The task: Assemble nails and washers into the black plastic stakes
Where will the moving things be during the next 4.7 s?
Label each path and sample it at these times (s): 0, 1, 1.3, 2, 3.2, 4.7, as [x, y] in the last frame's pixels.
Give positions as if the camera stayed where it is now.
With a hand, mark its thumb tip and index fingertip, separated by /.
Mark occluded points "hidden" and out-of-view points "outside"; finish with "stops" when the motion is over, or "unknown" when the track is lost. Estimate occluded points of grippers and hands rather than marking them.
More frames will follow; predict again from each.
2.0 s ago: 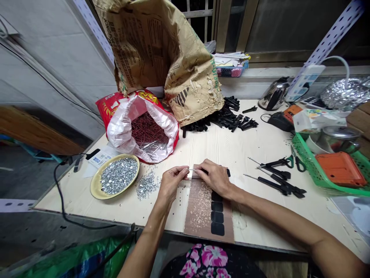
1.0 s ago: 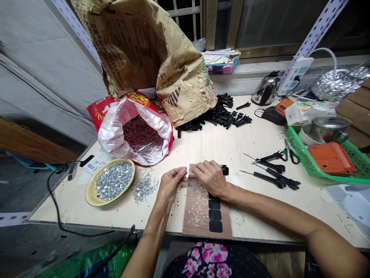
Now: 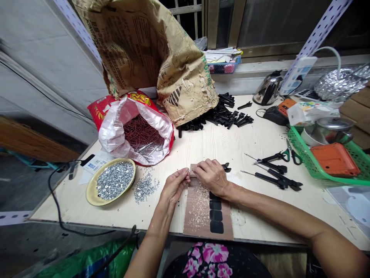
black plastic stake with nail: [212, 170] [215, 170] [217, 172] [219, 169] [218, 175] [217, 174]

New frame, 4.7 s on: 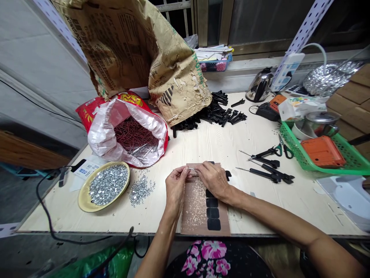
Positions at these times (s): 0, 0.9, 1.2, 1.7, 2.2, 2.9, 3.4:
black plastic stake with nail: [213, 173] [213, 174] [229, 173] [240, 200] [241, 180] hidden hidden
bunch of assembled black stakes with nails: [268, 167] [268, 167] [268, 167] [268, 167] [268, 167] [271, 163] [263, 160]
left hand: [189, 169]/[188, 168] [190, 170]/[191, 168] [190, 171]/[188, 164] [196, 181]/[193, 167] stops
right hand: [198, 171]/[197, 171] [202, 171]/[199, 170] [216, 172]/[213, 171] [223, 200]/[220, 202] [227, 186]/[225, 185] [257, 158]/[253, 148] [257, 155]/[254, 150]

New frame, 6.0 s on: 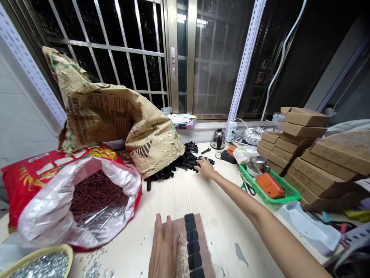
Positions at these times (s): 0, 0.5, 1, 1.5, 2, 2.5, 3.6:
bunch of black plastic stakes: [199, 163] [193, 170] [193, 180] [192, 178] [178, 203] [169, 206] [165, 207]
left hand: [174, 234]/[171, 217] [184, 215]/[183, 203] [187, 213]/[184, 201] [181, 209]/[178, 202] [179, 202]/[180, 199] [177, 203]/[176, 198] [170, 201]/[172, 197]
right hand: [197, 168]/[197, 162] [184, 181]/[187, 171] [200, 175]/[207, 173] [202, 175]/[204, 174] [191, 194]/[190, 190] [196, 186]/[196, 179] [173, 199]/[174, 187]

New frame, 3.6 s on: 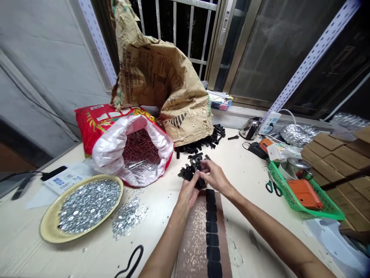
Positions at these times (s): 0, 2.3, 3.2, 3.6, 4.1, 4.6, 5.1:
bunch of black plastic stakes: [193, 175] [124, 245] [128, 240] [128, 237] [128, 239] [141, 225] [152, 213]
handful of silver nails: [142, 168] [140, 175] [147, 186] [157, 191] [151, 188] stops
left hand: [199, 171]/[199, 168] [142, 239]/[137, 233] [145, 237]/[141, 225] [145, 234]/[139, 222] [149, 239]/[146, 221] unknown
right hand: [201, 170]/[202, 160] [133, 167]/[132, 161] [161, 194]/[159, 190] [178, 190]/[181, 189] [186, 186]/[181, 184] [189, 197]/[177, 192] [182, 187]/[180, 185]

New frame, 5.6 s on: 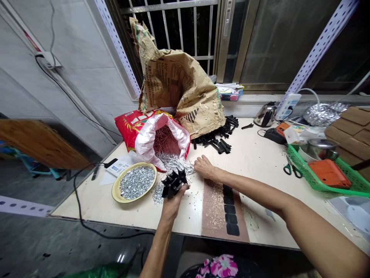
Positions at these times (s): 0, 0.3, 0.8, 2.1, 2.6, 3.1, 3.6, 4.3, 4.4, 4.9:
bunch of black plastic stakes: [174, 184] [178, 182] [183, 183] [182, 182] [179, 182] [178, 183] [183, 181] [184, 179] stops
left hand: [186, 186]/[182, 181] [186, 187]/[180, 180] [192, 189]/[187, 181] [195, 187]/[190, 181] [191, 186]/[186, 181] [190, 187]/[185, 181] [191, 187]/[188, 177] [192, 185]/[189, 177] stops
right hand: [199, 168]/[197, 169] [200, 154]/[199, 154] [189, 169]/[191, 171] [189, 164]/[189, 158] [190, 160]/[189, 158] [203, 164]/[204, 165] [187, 165]/[188, 166] [183, 165]/[181, 160] [181, 173]/[179, 167] [187, 162]/[187, 164]

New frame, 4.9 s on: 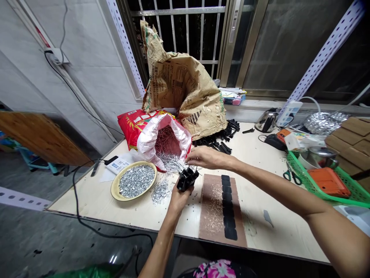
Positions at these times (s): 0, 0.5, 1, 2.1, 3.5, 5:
bunch of black plastic stakes: [187, 180] [190, 181] [188, 182] [180, 177] [187, 172] [191, 158]
left hand: [194, 186]/[190, 177] [196, 188]/[193, 177] [196, 187]/[192, 177] [189, 183]/[184, 174] [197, 180]/[193, 174] [192, 160]/[191, 157]
right hand: [189, 163]/[189, 165] [189, 175]/[176, 170] [184, 172]/[179, 175] [201, 153]/[199, 153] [184, 160]/[181, 162] [194, 159]/[193, 153]

